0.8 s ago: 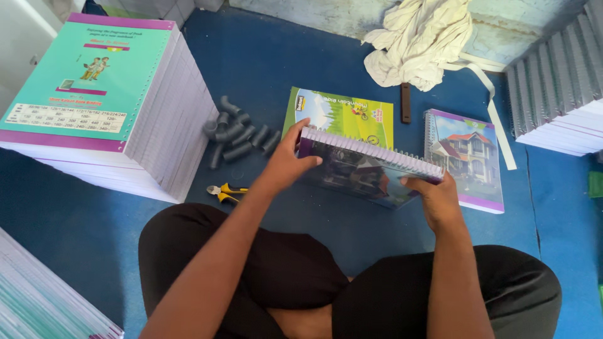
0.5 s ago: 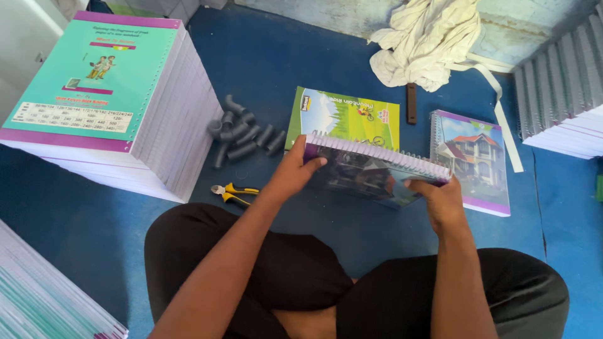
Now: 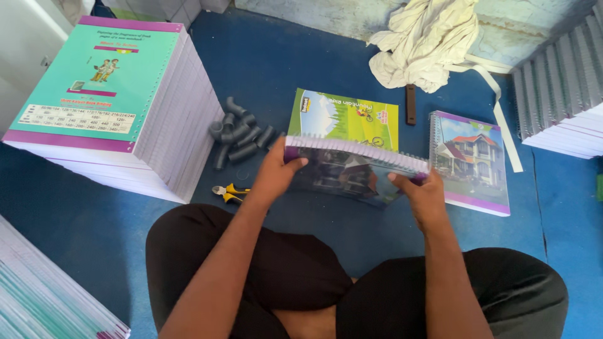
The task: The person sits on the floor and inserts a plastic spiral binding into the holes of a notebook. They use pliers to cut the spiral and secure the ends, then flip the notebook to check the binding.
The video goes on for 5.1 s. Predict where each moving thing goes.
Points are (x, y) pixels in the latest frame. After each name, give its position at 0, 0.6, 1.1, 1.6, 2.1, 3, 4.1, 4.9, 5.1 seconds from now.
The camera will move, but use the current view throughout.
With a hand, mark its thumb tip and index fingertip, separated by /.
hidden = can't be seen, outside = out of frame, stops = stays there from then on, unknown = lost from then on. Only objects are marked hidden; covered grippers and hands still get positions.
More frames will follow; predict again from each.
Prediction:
spiral-bound notebook with house cover: (352, 171) (351, 168) (347, 166) (341, 160) stops
left hand: (305, 161)/(298, 142) (302, 159)/(294, 140) (279, 155)/(266, 118) (406, 174)/(424, 146) (416, 169)/(414, 155) (416, 168)/(420, 156) (421, 158)/(426, 148) (418, 161)/(421, 156) (421, 157)/(426, 145)
right hand: (392, 176)/(401, 162) (389, 174)/(399, 163) (387, 178)/(394, 165) (393, 180)/(394, 162) (425, 165)/(421, 160) (427, 164)/(421, 159) (428, 157)/(422, 154) (432, 154)/(425, 151) (432, 153)/(426, 152)

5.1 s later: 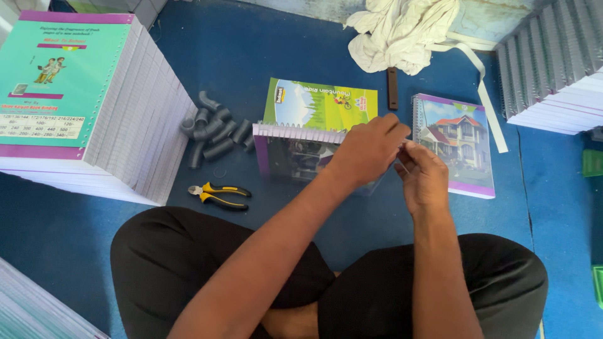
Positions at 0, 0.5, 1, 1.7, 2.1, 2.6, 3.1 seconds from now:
spiral-bound notebook with house cover: (322, 155) (322, 155) (322, 154) (328, 158) (333, 160) (339, 159) (334, 160)
left hand: (400, 150)/(404, 137) (396, 153)/(397, 140) (396, 156)/(401, 126) (273, 146)/(253, 104) (284, 152)/(276, 130) (285, 159)/(281, 131) (284, 161)/(278, 131)
right hand: (411, 144)/(406, 143) (408, 141)/(404, 147) (404, 154)/(406, 132) (369, 166)/(379, 146) (376, 159)/(384, 147) (398, 166)/(404, 139) (330, 154)/(328, 128)

